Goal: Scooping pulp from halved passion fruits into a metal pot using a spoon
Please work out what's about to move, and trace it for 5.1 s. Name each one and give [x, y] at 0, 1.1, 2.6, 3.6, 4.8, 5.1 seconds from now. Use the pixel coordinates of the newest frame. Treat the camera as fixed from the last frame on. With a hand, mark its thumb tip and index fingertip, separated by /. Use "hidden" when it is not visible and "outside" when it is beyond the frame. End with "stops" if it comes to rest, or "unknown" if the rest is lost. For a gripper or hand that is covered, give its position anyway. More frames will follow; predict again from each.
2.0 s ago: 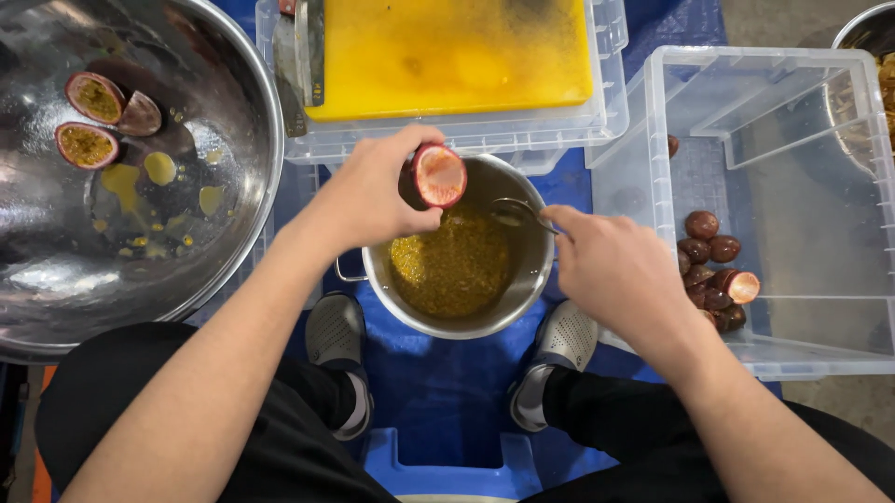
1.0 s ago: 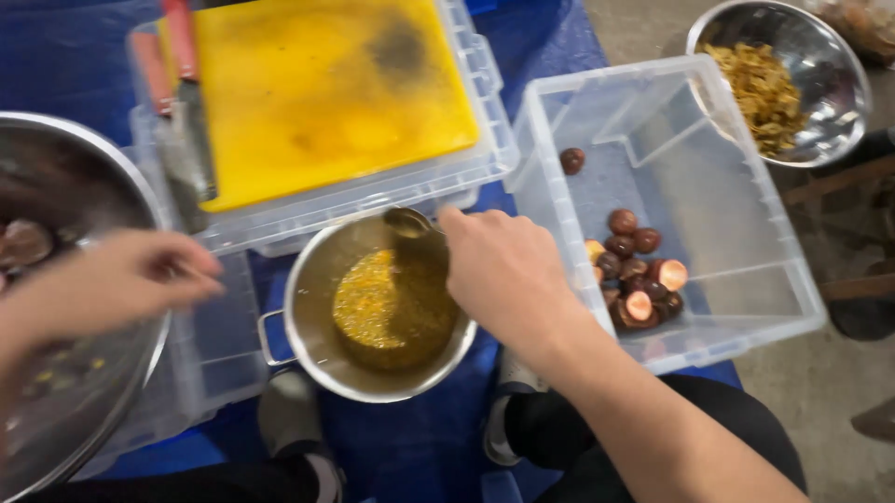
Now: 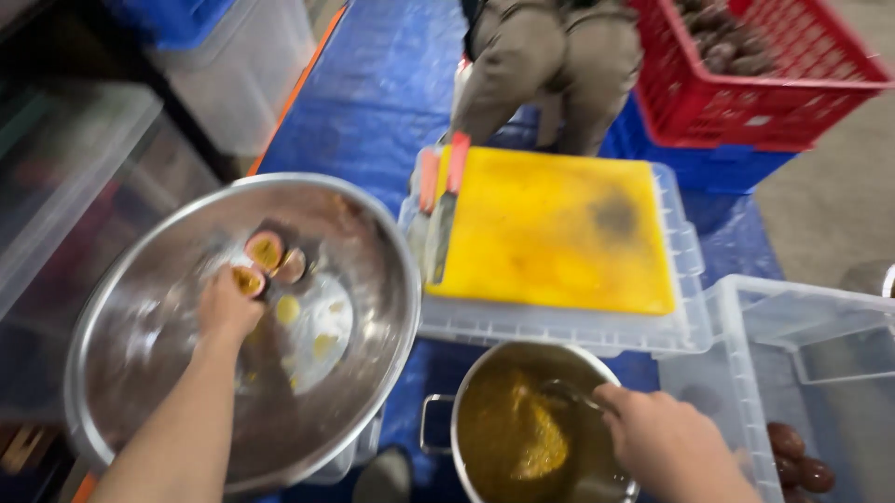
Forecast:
metal spoon: [580, 400] [664, 386] [627, 394] [595, 409] [601, 421] [578, 433]
passion fruit half: [246, 281] [540, 344] [574, 395] [566, 411] [560, 405] [555, 409]
left hand: [253, 301]/[233, 268] [564, 385]/[539, 322] [578, 440]/[581, 361] [568, 447]/[582, 377] [563, 450]/[576, 374] [547, 449]/[576, 373]
right hand: [615, 416]/[599, 396] [696, 427]/[660, 387] [673, 436]/[634, 401] [651, 439]/[603, 415] [649, 449]/[621, 433] [635, 450]/[606, 448]

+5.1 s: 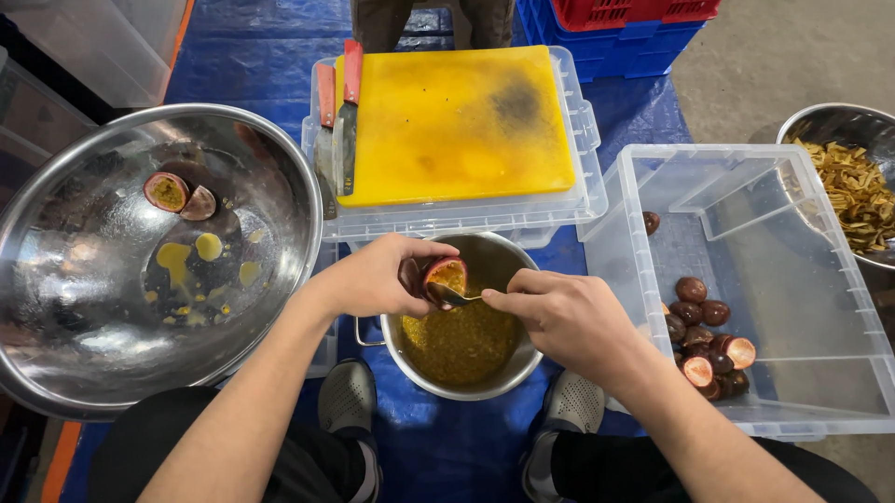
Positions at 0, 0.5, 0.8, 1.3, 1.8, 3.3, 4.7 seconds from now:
metal spoon: [468, 298] [473, 295] [488, 276] [517, 273] [505, 261] [479, 272] [496, 274]
passion fruit half: [442, 279] [447, 282] [450, 275] [446, 265] [452, 261] [456, 264] [465, 285]
left hand: [436, 313]/[464, 248] [445, 313]/[467, 253] [454, 309]/[463, 242] [460, 301]/[453, 238] [478, 287]/[442, 240] [484, 285]/[439, 250] [469, 321]/[469, 256]
right hand: [515, 301]/[494, 306] [519, 296]/[494, 302] [526, 291]/[504, 279] [540, 287]/[521, 275] [532, 291]/[517, 263] [529, 319]/[498, 278] [527, 302]/[512, 271]

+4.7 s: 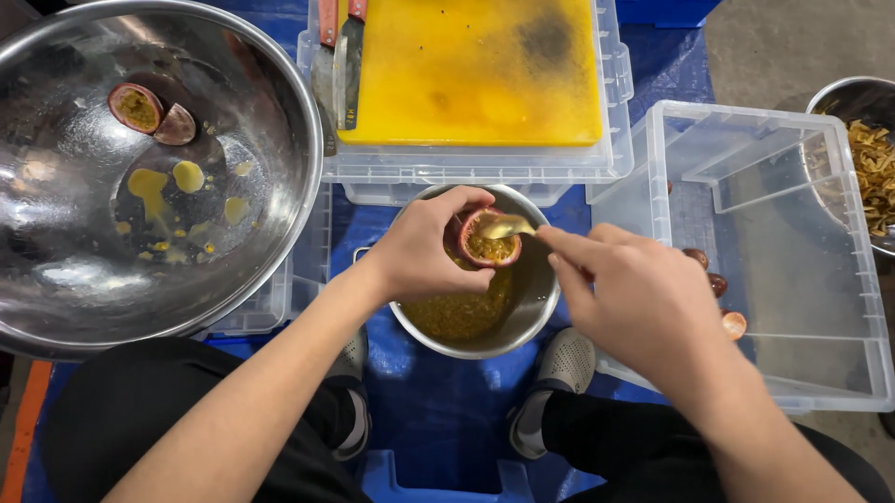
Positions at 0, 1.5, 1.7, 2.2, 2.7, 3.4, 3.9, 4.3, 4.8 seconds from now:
metal spoon: [526, 229] [509, 265] [515, 255] [521, 244] [518, 245] [523, 244] [515, 251] [516, 254] [528, 238]
passion fruit half: [488, 239] [483, 265] [484, 252] [484, 243] [487, 244] [485, 240] [484, 246] stops
left hand: [491, 279]/[494, 207] [472, 301]/[510, 235] [479, 292]/[509, 227] [481, 281]/[494, 216] [485, 283]/[500, 221] [480, 281]/[498, 219] [480, 280]/[498, 217] [475, 282]/[498, 222] [471, 276]/[502, 213]
right hand: [561, 262]/[542, 227] [558, 255]/[526, 260] [548, 252]/[528, 250] [549, 247]/[535, 239] [544, 251]/[566, 288] [547, 250]/[565, 284] [532, 255]/[527, 268] [537, 254]/[542, 277] [552, 248]/[543, 247]

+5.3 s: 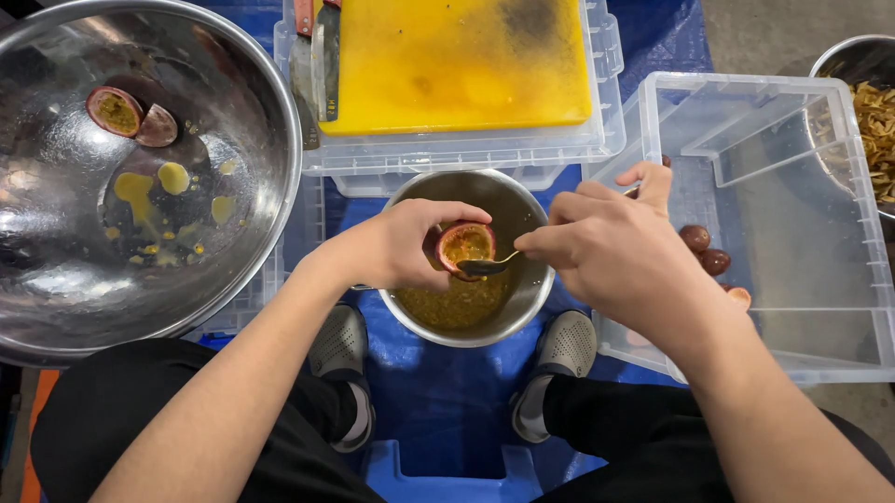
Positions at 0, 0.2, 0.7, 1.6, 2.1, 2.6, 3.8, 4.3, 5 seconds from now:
metal spoon: [506, 258] [500, 259] [503, 235] [502, 231] [497, 234] [497, 233] [517, 233] [498, 235] [508, 228]
passion fruit half: [466, 249] [470, 250] [468, 242] [460, 232] [461, 234] [463, 241] [455, 222] [468, 230] [472, 220]
left hand: [450, 288]/[491, 226] [451, 287]/[497, 231] [458, 278]/[493, 224] [448, 273]/[484, 216] [449, 274]/[481, 219] [451, 280]/[481, 223] [438, 247]/[463, 201] [452, 246]/[476, 209] [452, 238]/[477, 195]
right hand: [560, 247]/[526, 255] [566, 245]/[520, 256] [540, 233]/[512, 238] [527, 227]/[511, 230] [544, 236]/[504, 234] [545, 230]/[510, 236] [533, 238]/[536, 253] [515, 242]/[515, 257] [529, 239]/[525, 251]

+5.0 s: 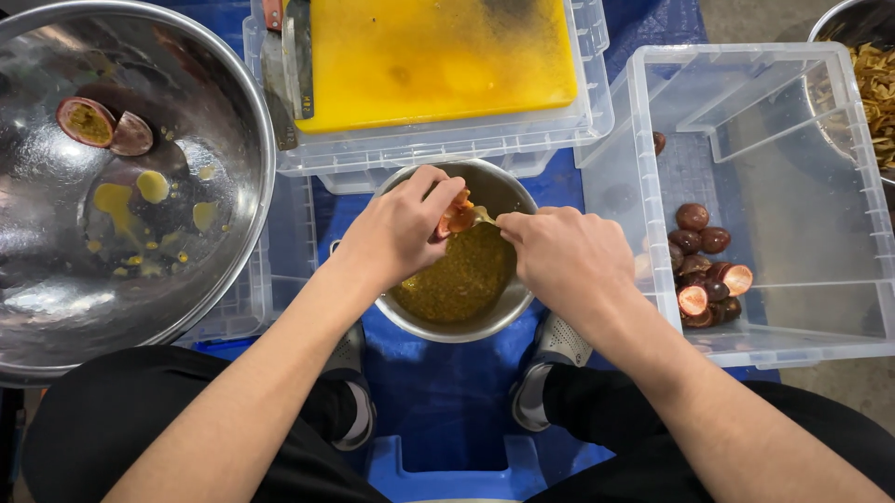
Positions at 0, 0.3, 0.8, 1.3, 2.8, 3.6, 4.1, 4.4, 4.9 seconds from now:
metal spoon: [489, 219] [498, 220] [481, 206] [489, 210] [509, 222] [470, 260] [496, 246] [499, 246] [492, 259]
passion fruit half: [453, 212] [440, 199] [452, 202] [453, 202] [458, 200] [472, 220] [455, 195] [447, 192] [425, 168]
left hand: [434, 232]/[457, 187] [425, 227]/[446, 174] [439, 228]/[458, 179] [438, 226]/[462, 179] [448, 236]/[465, 173] [470, 230]/[484, 185] [453, 211]/[455, 167] [444, 215]/[445, 165] [428, 200]/[421, 139]
right hand: [511, 230]/[508, 242] [520, 227]/[518, 237] [507, 222]/[488, 210] [528, 230]/[503, 220] [530, 234]/[537, 236] [495, 233]/[501, 232] [498, 208]/[488, 213] [497, 215]/[492, 217] [500, 230]/[498, 230]

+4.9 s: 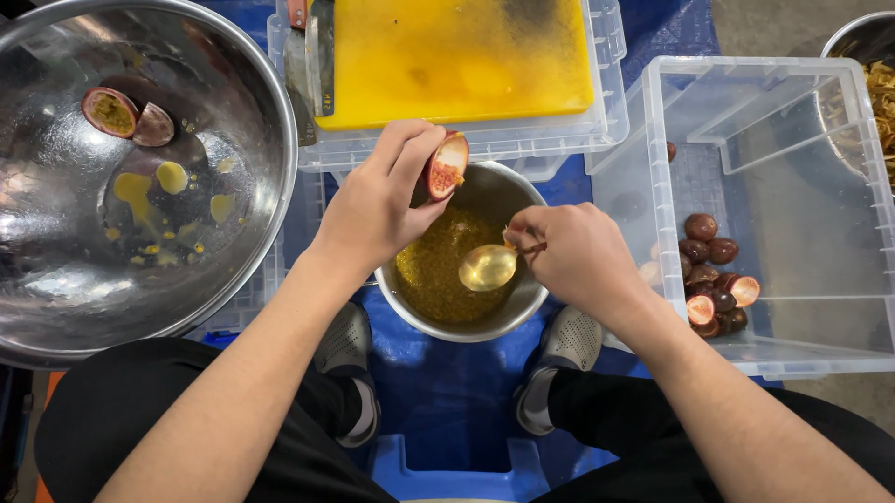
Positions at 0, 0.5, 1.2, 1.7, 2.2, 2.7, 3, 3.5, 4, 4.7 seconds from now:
metal spoon: [506, 258] [504, 219] [528, 210] [532, 215] [528, 181] [525, 191] [501, 219] [504, 229] [516, 234] [502, 222]
passion fruit half: [446, 166] [449, 166] [449, 173] [450, 175] [462, 194] [458, 190] [477, 213] [471, 220] [459, 202] [472, 208]
left hand: [446, 198]/[445, 137] [456, 208]/[441, 131] [457, 214]/[449, 138] [455, 215]/[450, 144] [461, 235]/[468, 162] [456, 234]/[471, 160] [472, 249]/[487, 178] [457, 251]/[489, 190] [444, 234]/[472, 178] [456, 231]/[479, 198]
right hand: [516, 230]/[513, 230] [511, 241]/[513, 225] [549, 211]/[538, 205] [550, 216]/[542, 210] [547, 193]/[537, 185] [542, 208]/[529, 203] [517, 229]/[511, 243] [541, 238]/[515, 232] [553, 243]/[532, 245] [529, 240]/[507, 229]

